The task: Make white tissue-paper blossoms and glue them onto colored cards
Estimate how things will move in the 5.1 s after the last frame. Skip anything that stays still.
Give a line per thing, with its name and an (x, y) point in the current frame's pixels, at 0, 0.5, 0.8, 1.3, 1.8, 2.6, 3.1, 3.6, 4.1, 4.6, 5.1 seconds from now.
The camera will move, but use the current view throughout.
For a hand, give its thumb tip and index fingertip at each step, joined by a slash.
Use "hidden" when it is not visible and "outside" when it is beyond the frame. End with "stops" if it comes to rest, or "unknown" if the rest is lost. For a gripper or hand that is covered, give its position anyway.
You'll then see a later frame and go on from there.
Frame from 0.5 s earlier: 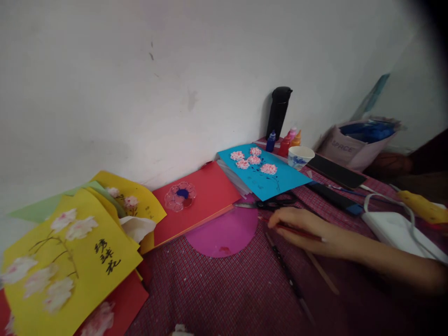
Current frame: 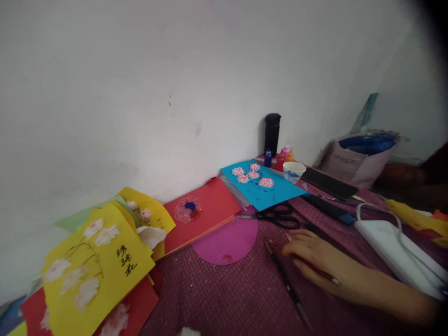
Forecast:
red pencil: (311, 266) (255, 219) (253, 218) (252, 224) (271, 227) (275, 220) (314, 254) (283, 237) (290, 242) (282, 250) (291, 255)
bunch of white tissue squares: hidden hidden outside outside outside (192, 332) (190, 328) (180, 334) (180, 332) (181, 333) outside
right hand: (299, 265)/(284, 265) (249, 223)/(249, 227) (249, 226)/(250, 230) (260, 232)/(251, 232) (284, 248)/(263, 243) (278, 242)/(274, 238) (294, 238)/(288, 242) (281, 230)/(271, 241) (279, 236)/(276, 244) (275, 255)/(273, 254) (286, 260)/(275, 260)

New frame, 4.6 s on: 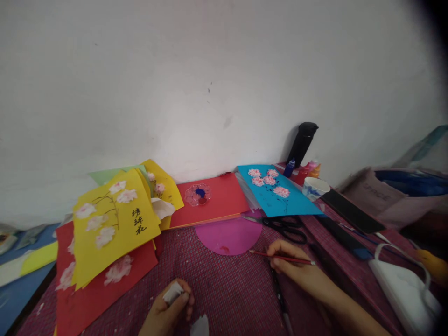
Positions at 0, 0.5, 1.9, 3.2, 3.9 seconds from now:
red pencil: (282, 258) (291, 266) (292, 272) stops
bunch of white tissue squares: (173, 293) (173, 302) outside (210, 322) (210, 335)
left hand: (190, 292)/(189, 297) (181, 286)/(183, 296) outside/(221, 334) (205, 329)/(202, 313) (207, 329)/outside
right hand: (273, 260)/(271, 259) (284, 268)/(272, 265) outside (219, 324)/(224, 321) (221, 329)/(223, 328)

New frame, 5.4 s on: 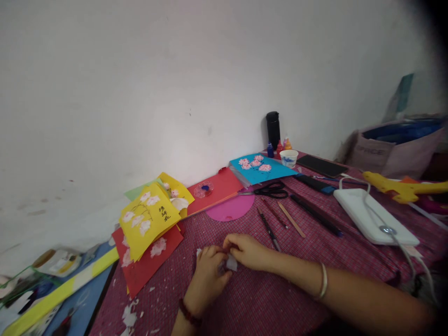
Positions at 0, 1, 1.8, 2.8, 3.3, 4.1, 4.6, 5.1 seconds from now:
bunch of white tissue squares: (225, 259) (217, 256) (214, 250) (210, 260) (185, 255) (180, 252) stops
white tissue square: (232, 263) (232, 263) (232, 263) (231, 260) (227, 260) (225, 255) (221, 259) (222, 258)
left hand: (228, 271)/(231, 264) (217, 255)/(216, 258) (211, 247)/(209, 252) (206, 260)/(206, 263) (183, 255)/(187, 250) (206, 248)/(206, 250) (220, 254)/(220, 257) (216, 249)/(216, 243)
right hand: (234, 251)/(225, 252) (228, 242)/(227, 241) (227, 249)/(230, 250) (233, 254)/(228, 253) (232, 255)/(231, 257) (229, 254)/(225, 252) (225, 257)/(225, 257) (228, 253)/(227, 255)

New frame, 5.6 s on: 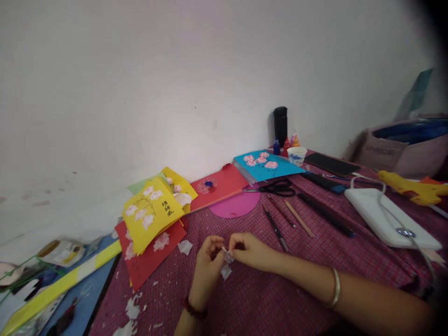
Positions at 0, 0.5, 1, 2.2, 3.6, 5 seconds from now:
bunch of white tissue squares: (185, 247) (185, 247) (185, 247) (185, 247) (186, 257) (226, 253)
left hand: (225, 252)/(223, 243) (224, 252)/(220, 241) (218, 242)/(223, 242) (180, 236)/(186, 245) (190, 261)/(191, 249) (229, 253)/(227, 253)

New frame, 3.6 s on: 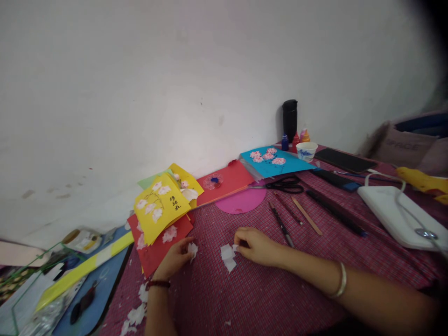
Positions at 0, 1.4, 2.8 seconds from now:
bunch of white tissue squares: (193, 249) (231, 247) (205, 234)
left hand: (196, 253)/(198, 242) (234, 247)/(232, 247) (206, 232)/(204, 227)

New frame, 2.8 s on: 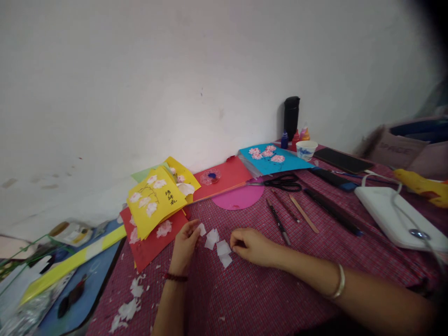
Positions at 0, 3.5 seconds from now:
black brush pen: (278, 222) (261, 193)
left hand: (202, 228)/(200, 223) (291, 210)/(298, 206)

